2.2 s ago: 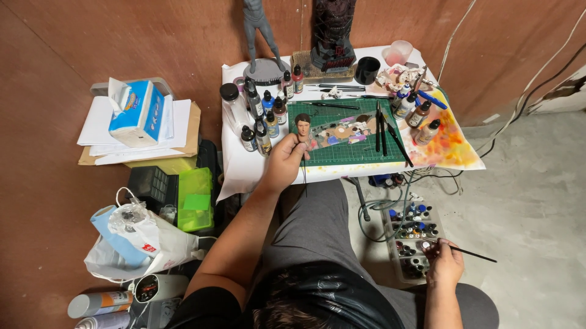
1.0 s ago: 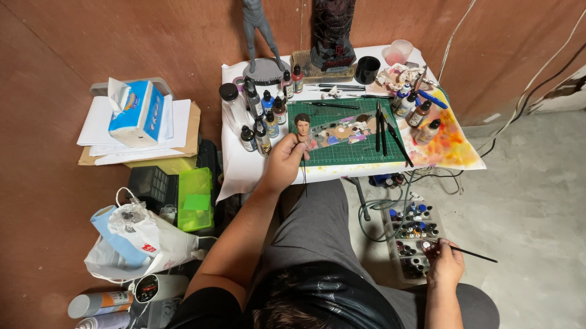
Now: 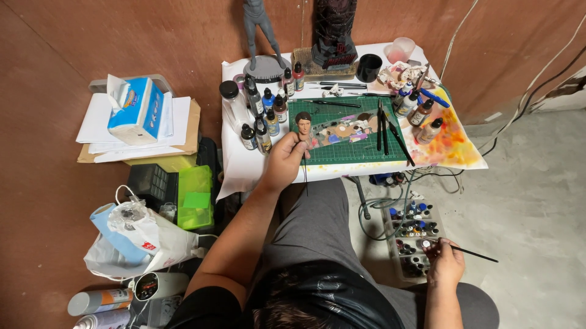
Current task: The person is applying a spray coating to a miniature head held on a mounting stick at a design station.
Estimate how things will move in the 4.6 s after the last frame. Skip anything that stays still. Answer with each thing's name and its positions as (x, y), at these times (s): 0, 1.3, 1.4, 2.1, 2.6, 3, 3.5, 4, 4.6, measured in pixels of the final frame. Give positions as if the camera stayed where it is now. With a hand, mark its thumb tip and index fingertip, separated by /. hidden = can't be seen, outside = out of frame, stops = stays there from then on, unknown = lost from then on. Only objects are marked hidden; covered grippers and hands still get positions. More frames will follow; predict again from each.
thin black paintbrush: (468, 251) (455, 206) (460, 190) (428, 129) (432, 130) (433, 131) (379, 104) (351, 97) (344, 104)
right hand: (443, 240)/(443, 240) (449, 204)/(454, 200) (459, 190)/(460, 189) (421, 126)/(424, 129) (426, 128)/(426, 133) (431, 127)/(430, 132) (379, 103)/(379, 98) (349, 102)/(347, 95) (350, 105)/(344, 115)

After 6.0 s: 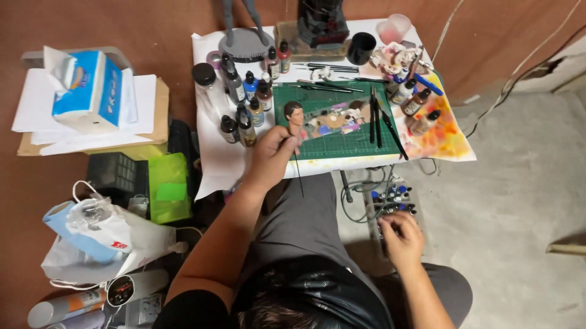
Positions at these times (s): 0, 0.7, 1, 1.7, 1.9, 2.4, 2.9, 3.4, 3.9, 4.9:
right hand: (383, 220)/(385, 223) (395, 223)/(392, 220) stops

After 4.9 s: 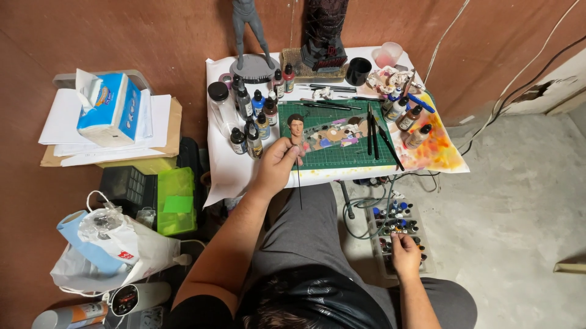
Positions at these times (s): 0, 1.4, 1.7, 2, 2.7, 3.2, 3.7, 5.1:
miniature head on a mounting stick: (296, 126) (296, 126) (301, 128) (303, 128) (302, 128) (304, 128) (400, 173) (421, 164)
left hand: (296, 147)/(299, 156) (297, 148)/(299, 156) (299, 149)/(297, 157) (301, 150)/(299, 157) (304, 151)/(296, 159) (308, 154)/(299, 161) (397, 188)/(387, 192) (414, 185)/(416, 194)

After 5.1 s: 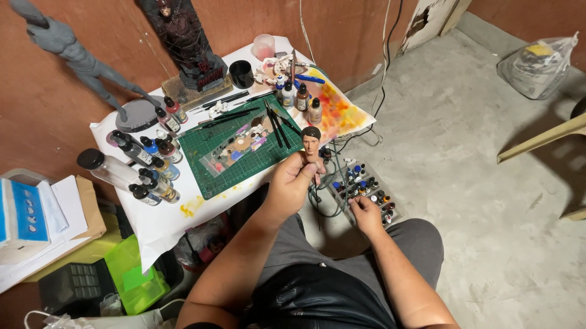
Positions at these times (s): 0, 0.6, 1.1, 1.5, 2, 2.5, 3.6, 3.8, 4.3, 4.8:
miniature head on a mounting stick: (311, 142) (314, 142) (317, 146) (315, 145) (325, 154) (315, 152) (149, 3) (241, 64) (305, 128) (307, 148)
left hand: (315, 162)/(320, 169) (316, 163)/(320, 170) (317, 167)/(320, 173) (315, 166)/(320, 174) (326, 169)/(329, 178) (314, 171)/(315, 178) (182, 34)/(189, 42) (259, 96)/(265, 97) (307, 150)/(310, 156) (309, 163)/(309, 157)
right hand: (350, 200)/(351, 204) (350, 200)/(350, 204) (350, 200)/(351, 204) (350, 200)/(351, 203) (337, 208)/(330, 201) (322, 208)/(313, 208) (328, 195)/(323, 192) (323, 170)/(318, 165) (309, 147)/(306, 141) (311, 170)/(307, 169)

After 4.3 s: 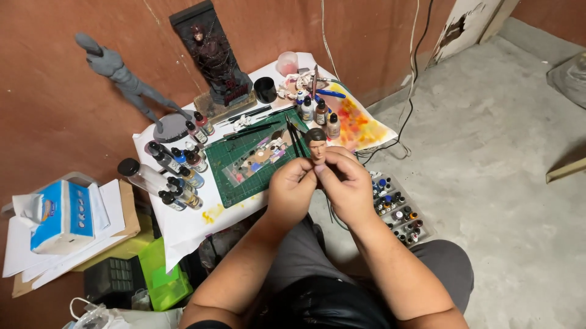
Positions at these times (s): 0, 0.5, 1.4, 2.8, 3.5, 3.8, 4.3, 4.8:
miniature head on a mounting stick: (317, 145) (315, 166) (309, 167) (175, 59) (180, 53) (179, 62) stops
left hand: (319, 166)/(322, 172) (317, 180)/(319, 174) (318, 177)/(328, 175) (302, 236)/(306, 236) stops
right hand: (319, 164)/(315, 158) (321, 187)/(317, 185) (319, 188)/(317, 192) (196, 80)/(193, 83) (198, 79)/(196, 83) (197, 85)/(196, 89) (197, 90)/(196, 93) (210, 99)/(209, 96)

